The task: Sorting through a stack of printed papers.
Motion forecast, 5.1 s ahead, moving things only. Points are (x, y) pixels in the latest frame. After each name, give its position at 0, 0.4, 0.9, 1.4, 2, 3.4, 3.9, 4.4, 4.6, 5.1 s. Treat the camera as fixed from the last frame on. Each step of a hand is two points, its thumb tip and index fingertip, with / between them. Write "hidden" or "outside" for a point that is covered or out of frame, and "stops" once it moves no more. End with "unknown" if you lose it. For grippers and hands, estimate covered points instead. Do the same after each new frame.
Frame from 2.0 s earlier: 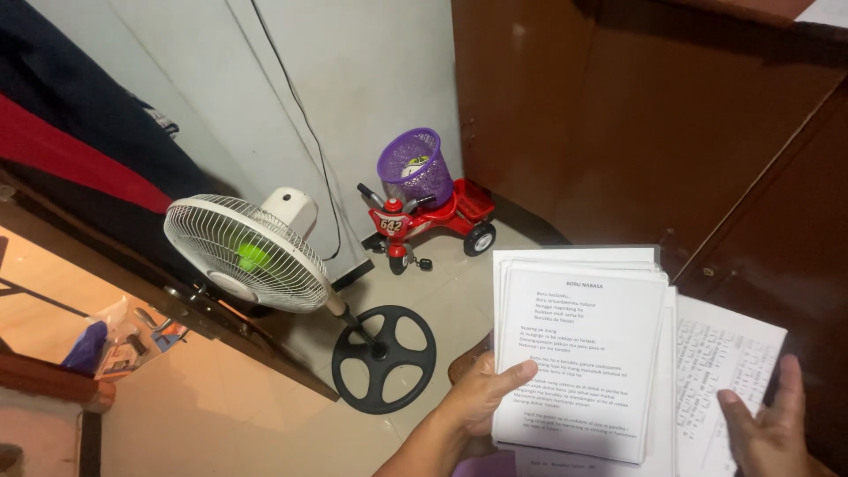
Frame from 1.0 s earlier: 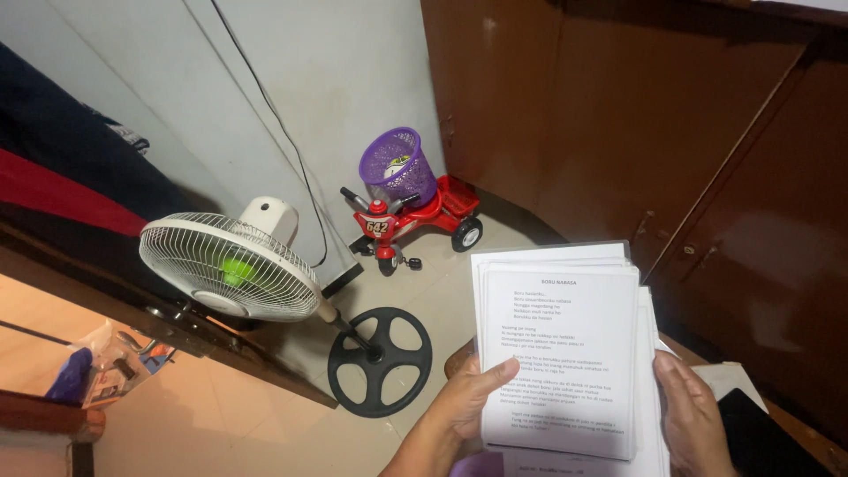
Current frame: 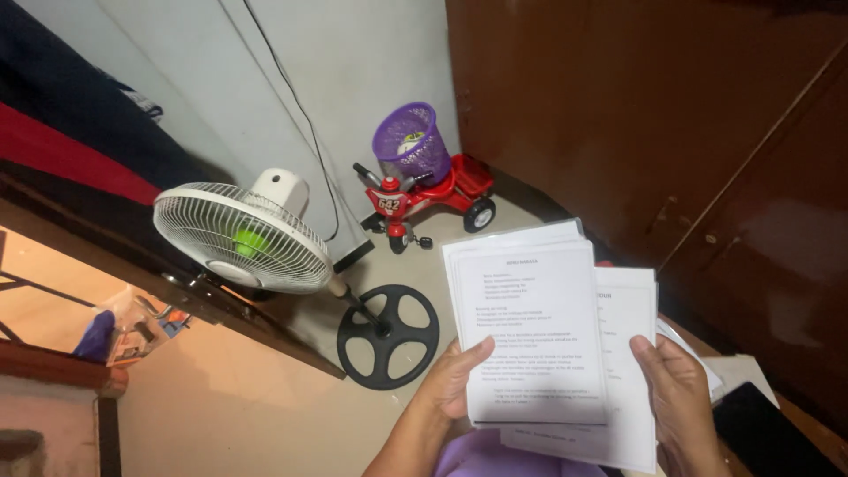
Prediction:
stack of printed papers: (541, 339) (541, 343) (529, 347) (517, 344) (430, 339) hidden hidden (444, 337) (469, 351) (482, 358)
sheet with music notation: hidden hidden hidden (632, 341) (644, 328) (778, 413) outside outside stops
left hand: (492, 341)/(508, 323) (490, 350)/(507, 332) (481, 352)/(498, 335) (466, 353)/(483, 339) (392, 354)/(406, 332) unknown
right hand: (639, 340)/(620, 334) (630, 343)/(617, 342) (641, 333)/(612, 336) (647, 326)/(613, 320) (669, 343)/(677, 303) (775, 440)/(781, 429) outside (729, 136)/(712, 128) (576, 300)/(547, 279) (593, 312)/(579, 296)

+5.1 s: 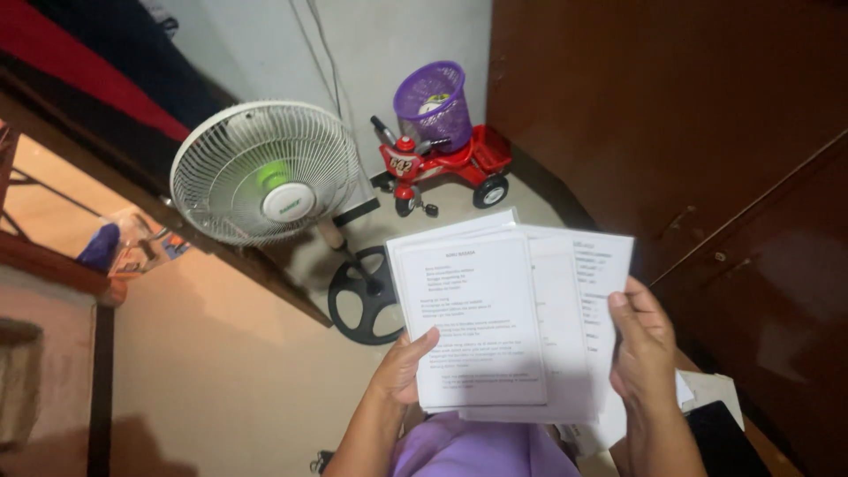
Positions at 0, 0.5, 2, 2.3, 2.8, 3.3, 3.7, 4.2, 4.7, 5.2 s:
stack of printed papers: (488, 321) (452, 305) (512, 314) (520, 326) (534, 332) (542, 334) (542, 338) stops
lyric sheet titled Dang Tarbolus Au: (596, 291) (697, 306) (537, 334) (530, 335) (530, 339) (536, 339) (535, 342) (540, 344) stops
left hand: (436, 332)/(453, 312) (419, 317)/(427, 296) (476, 322)/(497, 313) (483, 332)/(498, 316) (489, 334)/(504, 324) (494, 336)/(510, 324) (495, 337)/(513, 323) (498, 338)/(517, 323) (498, 335)/(518, 319) (504, 339)/(521, 324)
right hand: (614, 295)/(601, 277) (796, 319)/(792, 297) (599, 309)/(587, 290) (590, 312)/(579, 291) (616, 319)/(607, 299) (616, 329)/(622, 311) (619, 335)/(643, 310) (629, 344)/(656, 321) (630, 354)/(639, 340) (638, 357)/(641, 351)

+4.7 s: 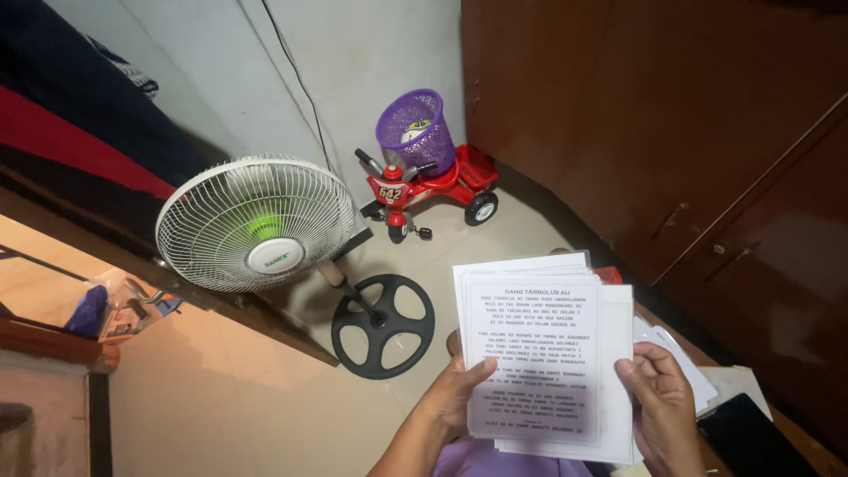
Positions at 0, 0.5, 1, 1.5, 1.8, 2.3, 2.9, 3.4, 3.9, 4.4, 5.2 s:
stack of printed papers: (538, 358) (544, 358) (548, 355) (547, 357) (549, 359) (549, 359) (474, 326) (494, 341) (503, 347) (510, 350) (508, 358)
lyric sheet titled Dang Tarbolus Au: (531, 363) (538, 363) (544, 361) (542, 360) (545, 363) (544, 362) (477, 332) (499, 348) (505, 354) (513, 356) (512, 363)
lyric sheet titled Dekke Simudur Udur: hidden hidden hidden hidden hidden hidden (621, 350) (680, 333) (662, 335) (658, 331) (631, 325)
left hand: (493, 363)/(512, 343) (500, 366)/(515, 347) (502, 363)/(515, 344) (502, 363)/(519, 343) (503, 365)/(518, 341) (503, 361)/(516, 340) (451, 342)/(471, 327) (457, 356)/(474, 334) (463, 359)/(481, 338) (470, 358)/(489, 336) (470, 362)/(490, 340)
right hand: (626, 363)/(632, 347) (635, 364)/(636, 358) (626, 368)/(638, 348) (625, 372)/(638, 348) (629, 372)/(637, 347) (626, 387)/(634, 359) (669, 381)/(662, 360) (715, 373)/(718, 350) (699, 371)/(700, 353) (695, 366)/(695, 346) (667, 353)/(670, 334)

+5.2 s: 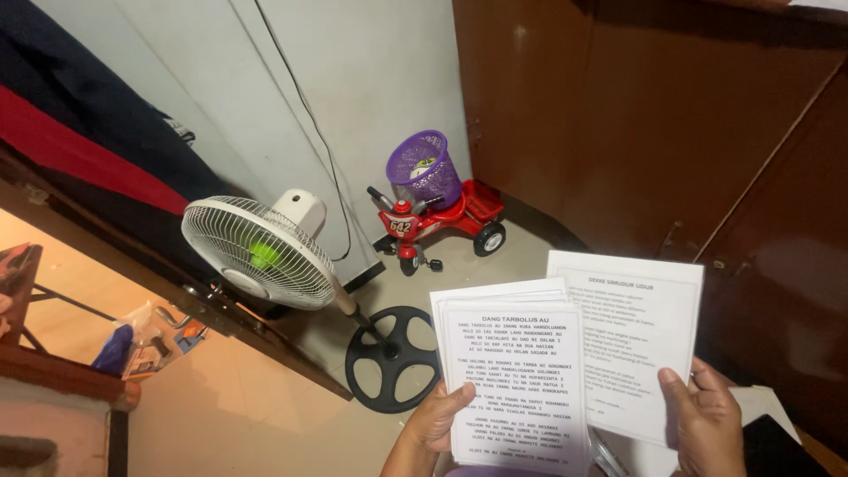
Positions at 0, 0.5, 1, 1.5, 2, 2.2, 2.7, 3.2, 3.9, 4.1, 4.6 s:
stack of printed papers: (510, 382) (513, 386) (497, 367) (467, 350) (509, 366) (510, 362) (507, 371) (507, 372) (497, 381) (481, 381) (500, 383)
lyric sheet titled Dang Tarbolus Au: (514, 387) (516, 391) (501, 372) (469, 356) hidden hidden hidden hidden hidden hidden (440, 362)
lyric sheet titled Dekke Simudur Udur: (628, 347) (604, 351) (646, 324) (648, 316) (536, 364) (534, 364) (530, 370) (527, 372) (522, 396) (553, 383) (707, 346)
printed sheet with Prolog headings: hidden hidden hidden hidden hidden hidden hidden hidden (512, 309) (470, 398) (523, 392)
left hand: (472, 386)/(492, 365) (473, 390)/(494, 370) (464, 386)/(477, 365) (441, 368)/(459, 351) (474, 383)/(477, 359) (477, 385)/(478, 359) (473, 392)/(482, 370) (469, 392)/(479, 371) (457, 396)/(466, 377) (456, 398)/(464, 378) (460, 403)/(471, 381)
right hand: (665, 373)/(667, 355) (626, 371)/(624, 356) (671, 365)/(674, 355) (691, 355)/(692, 335) (586, 375)/(587, 353) (581, 375)/(583, 351) (571, 385)/(599, 345) (570, 389)/(594, 350) (562, 408)/(558, 383) (597, 384)/(587, 367) (745, 364)/(751, 342)

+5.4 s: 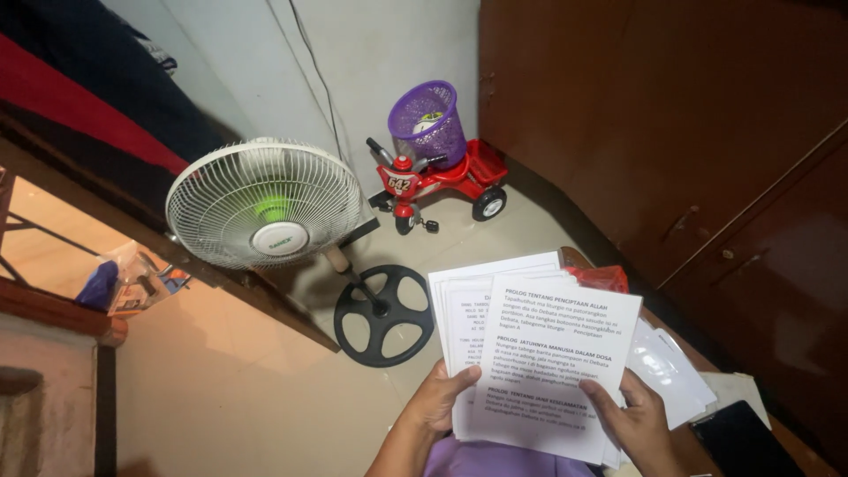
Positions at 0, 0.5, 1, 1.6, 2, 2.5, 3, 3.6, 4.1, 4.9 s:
stack of printed papers: (519, 355) (483, 347) (487, 343) (489, 343) (491, 344) (484, 335) (480, 336) (536, 378) (538, 376) (560, 391)
lyric sheet titled Dang Tarbolus Au: (466, 331) (472, 346) (482, 346) (487, 349) (494, 350) (487, 341) (482, 342) (537, 388) (539, 387) (552, 403)
printed sheet with Prolog headings: (553, 366) (571, 365) (590, 365) (611, 372) (633, 380) (659, 394) (686, 391) (656, 410) (632, 392) hidden
left hand: (479, 371)/(490, 353) (473, 369)/(482, 349) (472, 362)/(483, 341) (471, 361)/(480, 339) (470, 359)/(477, 333) (458, 352)/(468, 325) (450, 349)/(462, 325) (491, 371)/(508, 351) (493, 358)/(481, 315) (512, 359)/(512, 323)
right hand: (586, 384)/(586, 370) (603, 379)/(603, 366) (624, 384)/(623, 366) (648, 396)/(644, 381) (674, 399)/(668, 381) (707, 415)/(699, 399) (726, 420)/(722, 401) (642, 420)/(642, 397) (619, 400)/(610, 373) (679, 348)/(662, 313)

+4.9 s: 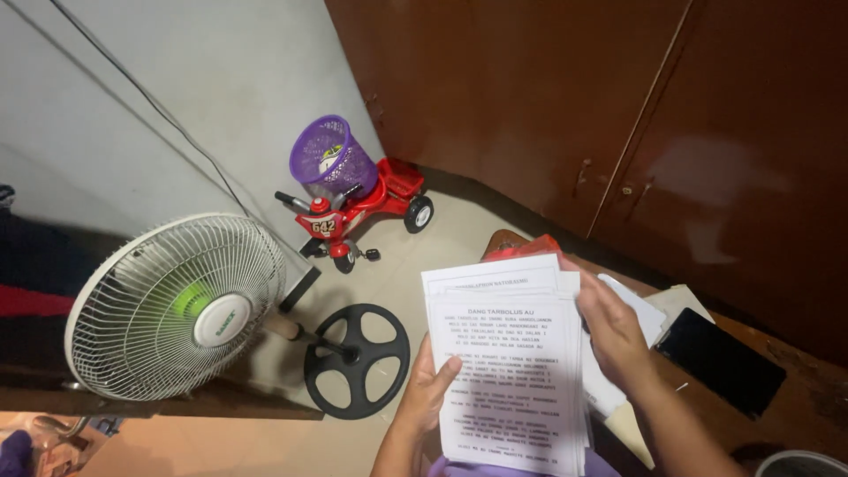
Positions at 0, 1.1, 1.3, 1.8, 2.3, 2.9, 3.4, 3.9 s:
stack of printed papers: (510, 368) (508, 372) (509, 370) (512, 368) (486, 376) (507, 355) (462, 358) (441, 358)
lyric sheet titled Dang Tarbolus Au: (510, 382) (506, 379) (507, 376) (512, 375) (484, 380) (508, 357) (462, 358) (441, 358)
printed sheet with Prolog headings: hidden (504, 285) (502, 283) (511, 274) (657, 222) hidden hidden hidden
left hand: (461, 356)/(453, 321) (464, 368)/(455, 325) (466, 369)/(457, 327) (468, 368)/(474, 337) (446, 371)/(450, 333) (460, 355)/(448, 329) (443, 384)/(439, 354) (433, 391)/(428, 366)
right hand: (586, 291)/(566, 265) (791, 197)/(783, 190) (629, 282)/(610, 264) (583, 260)/(572, 260) (783, 159)/(772, 172) (537, 261)/(520, 257) (512, 393)/(516, 362) (501, 389)/(500, 367)

